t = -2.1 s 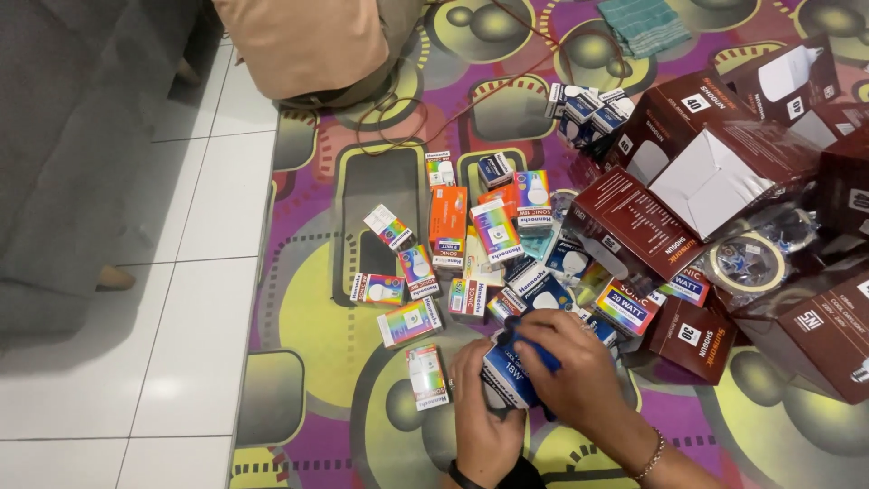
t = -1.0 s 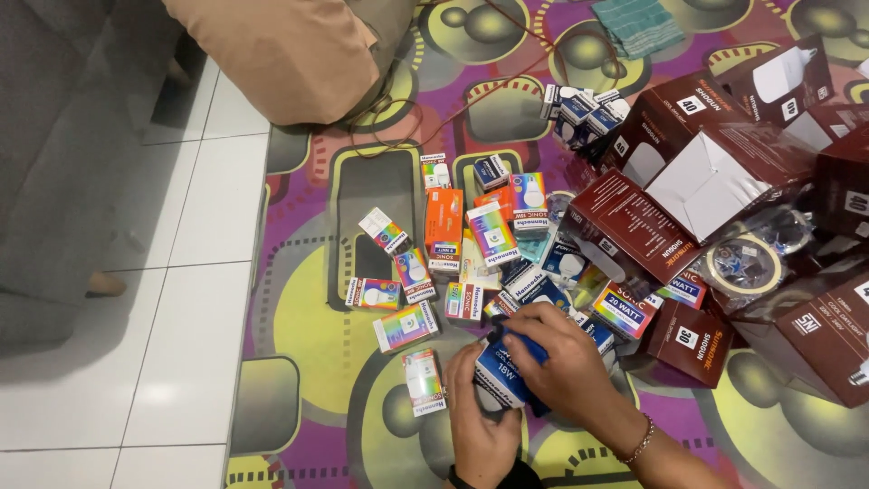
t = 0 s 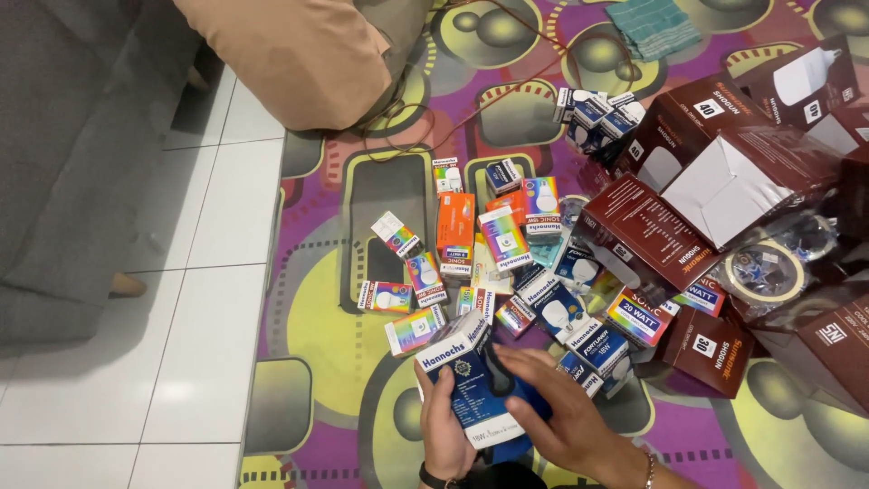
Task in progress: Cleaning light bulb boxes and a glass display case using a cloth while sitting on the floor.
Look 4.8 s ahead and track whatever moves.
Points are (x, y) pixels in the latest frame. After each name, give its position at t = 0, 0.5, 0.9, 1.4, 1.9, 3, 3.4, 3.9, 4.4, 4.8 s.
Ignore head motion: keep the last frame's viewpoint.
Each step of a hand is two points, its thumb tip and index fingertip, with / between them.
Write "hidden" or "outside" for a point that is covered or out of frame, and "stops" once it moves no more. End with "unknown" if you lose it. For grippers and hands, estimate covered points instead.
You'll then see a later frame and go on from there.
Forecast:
blue and white Hannochs light bulb box: (472, 386) (493, 385) (499, 378) (505, 384) (502, 396) (475, 378) (485, 394) (491, 398) (490, 405) (481, 410)
blue cloth with black edge: (517, 387) (508, 376) (512, 357) (521, 354) (512, 352) (504, 379) (522, 365) (527, 360) (523, 373) (498, 412)
left hand: (445, 369)/(430, 345) (478, 380)/(470, 343) (503, 394)/(473, 340) (505, 402)/(474, 341) (507, 414)/(480, 348) (464, 396)/(432, 344) (473, 400)/(459, 343) (468, 400)/(450, 349) (470, 414)/(453, 352) (475, 421)/(441, 354)
right hand: (512, 395)/(499, 353) (507, 394)/(494, 367) (516, 381)/(493, 343) (529, 373)/(509, 341) (513, 379)/(500, 352) (514, 406)/(497, 386) (515, 376)/(498, 349) (516, 361)/(505, 338) (510, 375)/(499, 353) (487, 415)/(477, 396)

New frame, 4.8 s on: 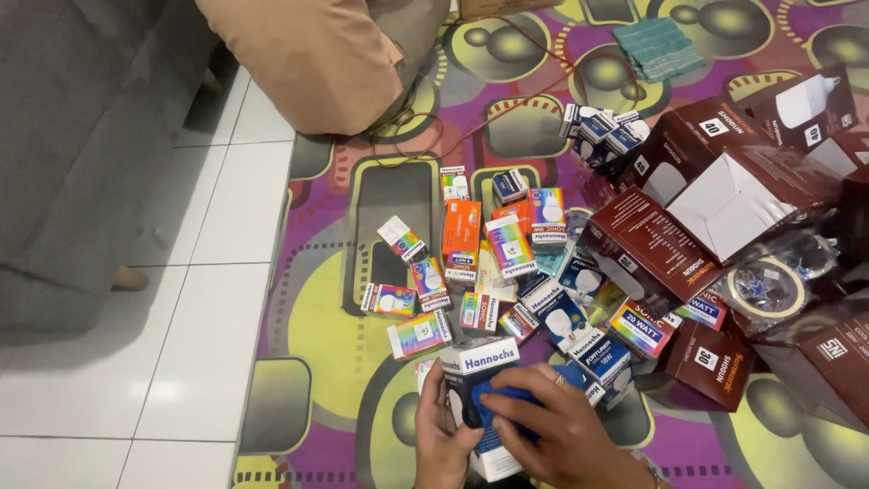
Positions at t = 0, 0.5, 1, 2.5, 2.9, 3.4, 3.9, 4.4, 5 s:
blue and white Hannochs light bulb box: (486, 407) (485, 397) (467, 399) (469, 381) (453, 370) (472, 371) (474, 379) (480, 379) (495, 365)
blue cloth with black edge: (505, 407) (523, 392) (499, 396) (498, 385) (489, 382) (510, 377) (515, 379) (517, 371) (533, 347)
left hand: (481, 418)/(446, 352) (478, 404)/(437, 348) (452, 386)/(425, 353) (450, 377)/(449, 344) (423, 374)/(438, 348) (470, 387)/(433, 344) (456, 386)/(414, 338) (465, 389)/(422, 341) (518, 398)/(461, 341)
right hand: (494, 411)/(485, 391) (512, 401)/(501, 381) (498, 419)/(483, 371) (513, 409)/(487, 360) (499, 406)/(474, 365) (496, 399)/(476, 362) (514, 405)/(496, 367) (510, 389)/(495, 354) (509, 371)/(497, 342)

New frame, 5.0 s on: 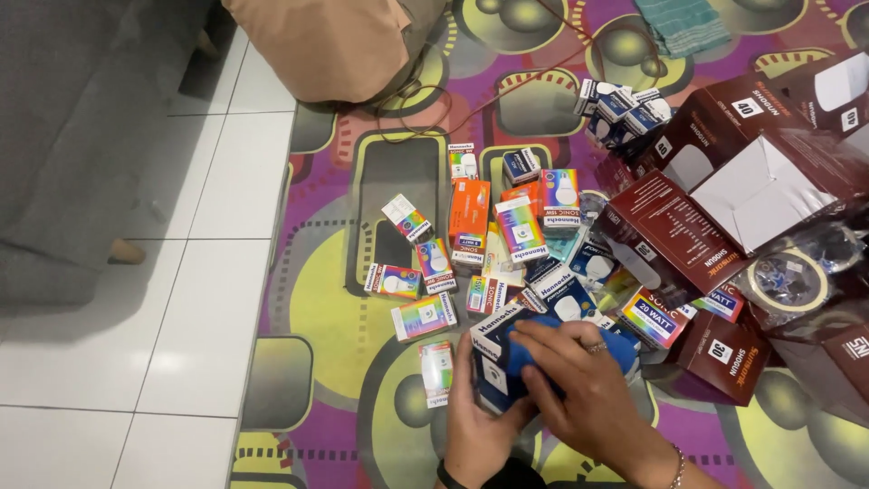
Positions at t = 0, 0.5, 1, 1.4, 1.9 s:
blue and white Hannochs light bulb box: (506, 360) (513, 343) (415, 349) (345, 411) outside
blue cloth with black edge: (550, 345) (553, 326) (443, 322) (352, 387) outside
left hand: (530, 396)/(471, 334) (529, 358)/(469, 300) (433, 351)/(384, 309) (368, 414)/(294, 385) outside
right hand: (524, 370)/(511, 339) (545, 304)/(530, 288) (426, 313)/(416, 294) (328, 382)/(313, 366) outside

